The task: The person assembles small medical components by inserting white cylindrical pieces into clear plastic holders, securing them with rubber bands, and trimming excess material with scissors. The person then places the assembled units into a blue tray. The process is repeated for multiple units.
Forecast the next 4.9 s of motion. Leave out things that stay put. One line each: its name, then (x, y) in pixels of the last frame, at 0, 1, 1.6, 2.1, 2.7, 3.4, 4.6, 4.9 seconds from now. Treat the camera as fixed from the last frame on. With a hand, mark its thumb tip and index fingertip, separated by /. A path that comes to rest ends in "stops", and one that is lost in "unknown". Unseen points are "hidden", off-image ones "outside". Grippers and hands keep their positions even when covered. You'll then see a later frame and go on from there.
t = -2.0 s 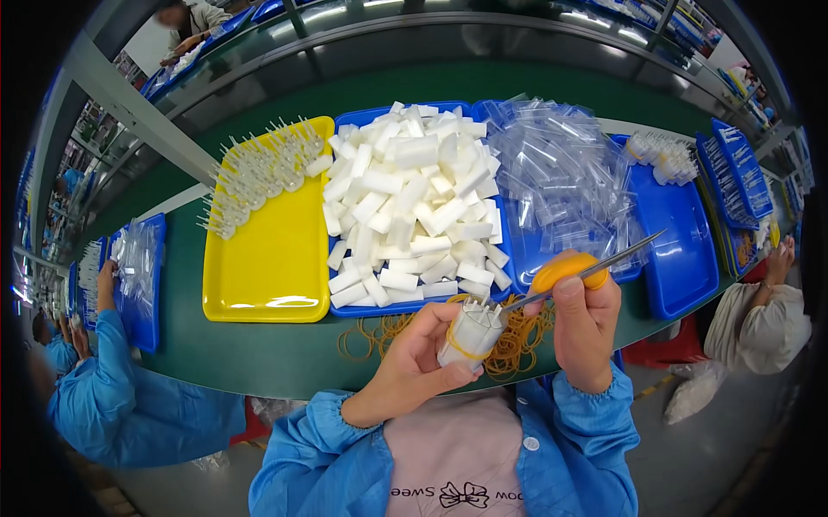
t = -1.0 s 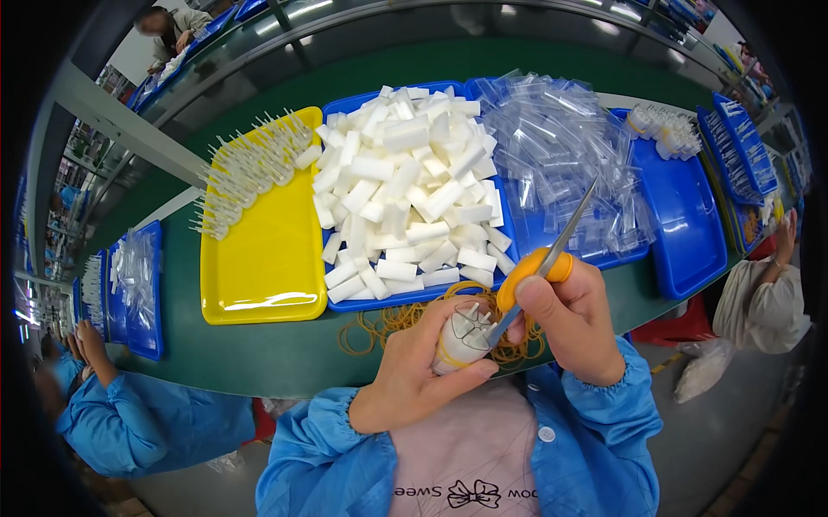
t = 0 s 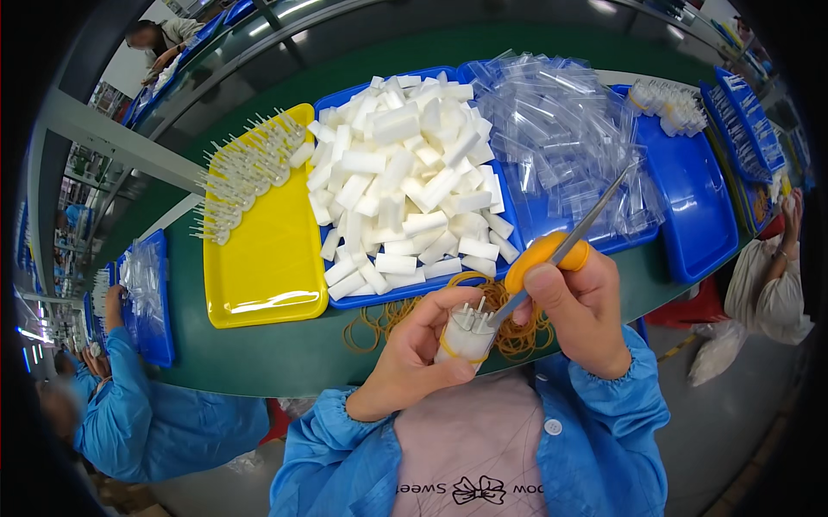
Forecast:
white foam bundle with rubber band: (467, 336) (468, 339) (468, 336) (473, 336) (472, 334) (469, 340) (480, 362) (487, 384)
metal tweezers: (564, 248) (554, 248) (553, 267) (557, 255) (575, 252) (557, 261) (591, 296) (602, 329)
left hand: (481, 373)/(477, 292) (470, 354)/(471, 300) (476, 358)/(469, 303) (484, 364)/(477, 298) (464, 327)/(479, 295) (458, 326)/(490, 305) (464, 340)/(513, 335) (482, 350)/(526, 367)
right hand: (533, 270)/(514, 278) (527, 265)/(513, 271) (514, 293)/(508, 292) (517, 285)/(507, 290) (548, 265)/(531, 268) (530, 282)/(514, 286) (525, 343)/(517, 332) (535, 378)/(526, 361)

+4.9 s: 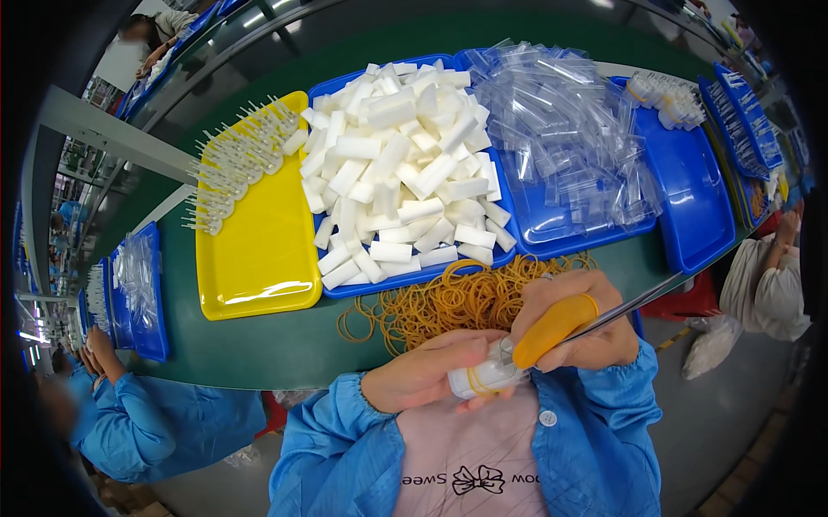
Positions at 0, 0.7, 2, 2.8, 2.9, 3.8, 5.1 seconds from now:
white foam bundle with rubber band: (485, 374) (482, 353) (477, 346) (484, 355) (480, 352) (476, 329) (479, 338)
metal tweezers: (605, 317) (580, 273) (559, 252) (531, 270) (547, 266) (624, 259) (624, 259)
left hand: (480, 339)/(524, 357) (473, 349)/(515, 325) (461, 327)/(509, 316) (467, 327)/(515, 323) (460, 324)/(510, 320) (454, 313)/(488, 278) (487, 356)/(499, 292)
right hand: (536, 367)/(526, 350) (551, 296)/(534, 298) (534, 271)/(521, 274) (509, 306)/(496, 307) (515, 302)/(505, 296) (515, 366)/(541, 284) (477, 380)/(476, 304)

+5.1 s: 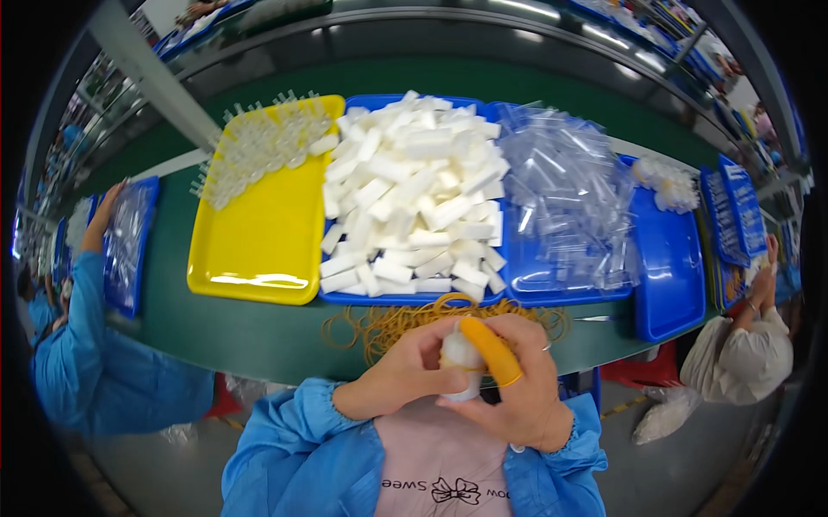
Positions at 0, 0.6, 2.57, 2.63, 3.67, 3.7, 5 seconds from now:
white foam bundle with rubber band: (461, 363) (470, 356) (475, 351) (477, 351) (481, 346) (481, 346) (487, 355)
left hand: (467, 379)/(483, 327) (458, 347)/(489, 317) (454, 324)/(495, 317) (453, 321)/(495, 316) (472, 338)/(495, 318) (472, 338)/(494, 317) (452, 323)/(507, 327)
right hand: (451, 401)/(466, 332) (452, 392)/(486, 321) (451, 393)/(498, 316) (453, 393)/(500, 314) (451, 385)/(497, 309) (451, 383)/(495, 308) (495, 372)/(485, 297)

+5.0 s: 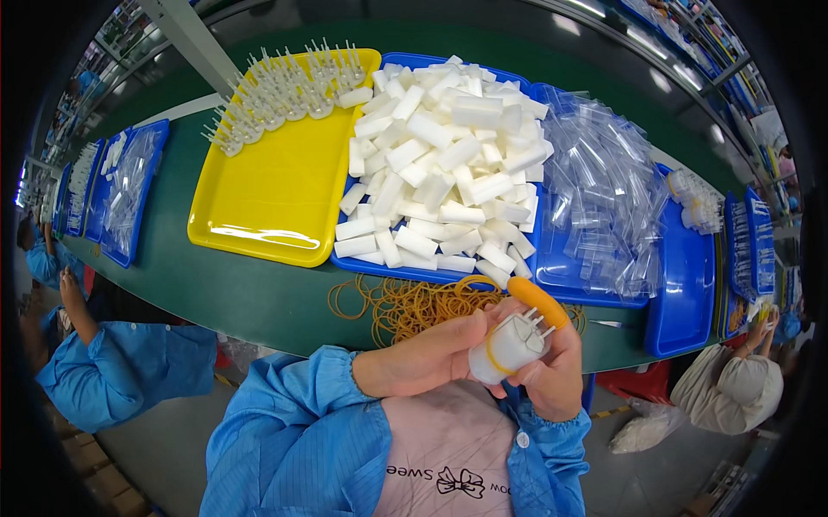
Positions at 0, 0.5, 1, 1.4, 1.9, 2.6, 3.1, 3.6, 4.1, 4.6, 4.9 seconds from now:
white foam bundle with rubber band: (507, 349) (559, 332) (694, 248) (697, 220) (694, 218) (694, 218) (694, 218) (694, 218) (694, 218) (694, 218) hidden
left hand: (479, 310)/(530, 321) (491, 321)/(525, 340) (390, 311)/(413, 298) (390, 312)/(407, 302) (406, 306)/(414, 293) (346, 285)/(368, 279) (316, 268)/(333, 258) (343, 260)/(355, 252) (361, 251)/(368, 250) (372, 248)/(378, 247) (366, 255)/(372, 253)
right hand: (517, 370)/(516, 287) (598, 341)/(558, 277) (689, 252)/(706, 240) (688, 211)/(708, 214) outside/(354, 508) (385, 505)/(305, 440) (593, 425)/(538, 344) (713, 246)/(713, 228) (703, 239)/(702, 219) stops

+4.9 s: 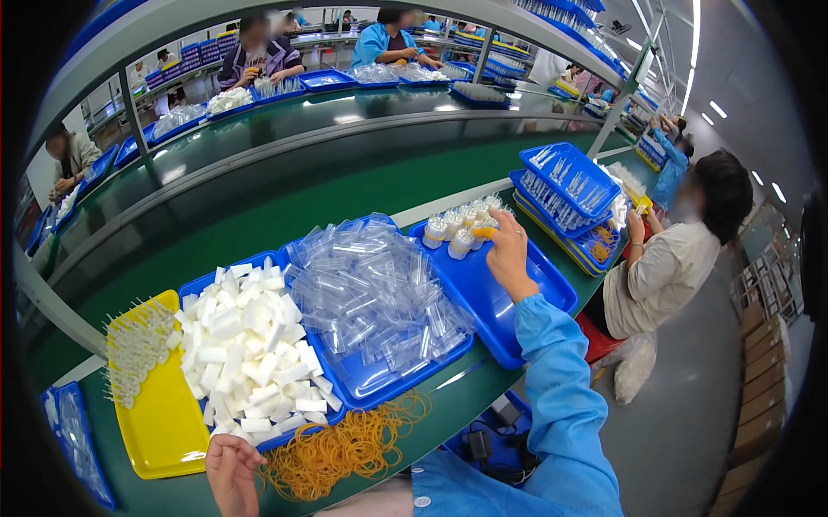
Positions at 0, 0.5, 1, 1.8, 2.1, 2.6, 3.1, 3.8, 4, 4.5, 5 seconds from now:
plastic holder with prongs: hidden hidden hidden hidden hidden hidden (147, 360) (154, 337) (151, 361) (285, 493) (327, 489)
white foam piece: hidden hidden hidden hidden hidden hidden hidden (315, 290) (325, 299) (362, 449) (370, 448)
left hand: (227, 446)/(233, 443) (203, 466)/(208, 454) (152, 383)/(150, 367) (175, 337)/(172, 314) (175, 329)/(177, 313) (174, 342)/(177, 324) (223, 377)/(204, 327) (169, 338)/(163, 325) (155, 380)/(149, 363) (286, 515)/(274, 503) (323, 510)/(323, 495)
right hand: (497, 244)/(482, 230) (476, 238)/(462, 215) (321, 263)/(308, 257) (299, 289)/(287, 272) (307, 293)/(292, 276) (344, 330)/(328, 319) (315, 340)/(306, 323) (311, 294)/(309, 282) (320, 309)/(311, 296) (376, 444)/(357, 431) (376, 436)/(366, 429)

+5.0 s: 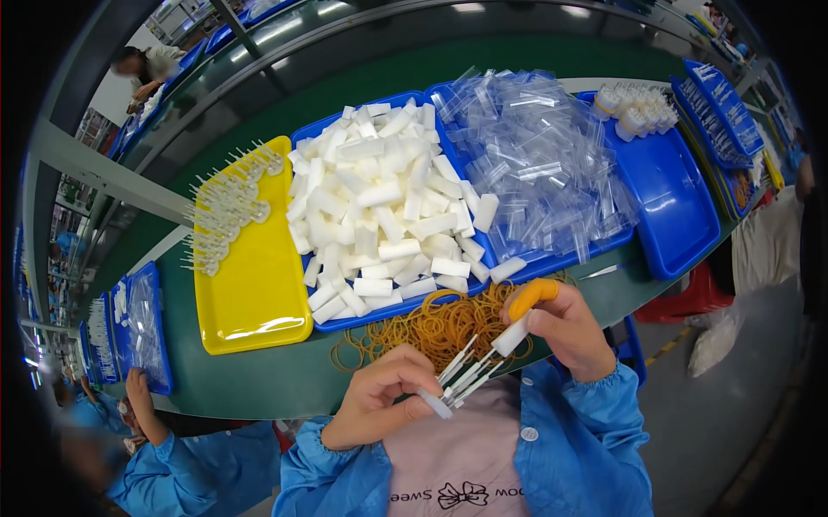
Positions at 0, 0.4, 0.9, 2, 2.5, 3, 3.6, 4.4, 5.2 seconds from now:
plastic holder with prongs: (454, 385) (458, 382) (413, 347) (457, 373) (450, 364) (455, 377) stops
white foam piece: (511, 336) (471, 394) (420, 335) (469, 374) (469, 371) (468, 385) (473, 373) (471, 374) (478, 383)
white foam piece: (507, 269) (507, 269) (506, 272) (488, 328) (488, 335) (476, 357) (487, 346) (512, 318) (463, 374)
left hand: (432, 410)/(440, 391) (448, 408)/(445, 388) (404, 369)/(395, 350) (436, 395)/(442, 384) (438, 389)/(434, 356) (435, 397)/(411, 364) (435, 392)/(431, 368) (437, 399)/(442, 375) (442, 384)/(434, 355)
right hand: (524, 322)/(513, 311) (491, 388)/(483, 372) (513, 285)/(513, 260) (504, 318)/(489, 297) (508, 325)/(500, 309) (489, 342)/(480, 330) (510, 334)/(503, 318) (533, 306)/(523, 289) (487, 365)/(473, 350)

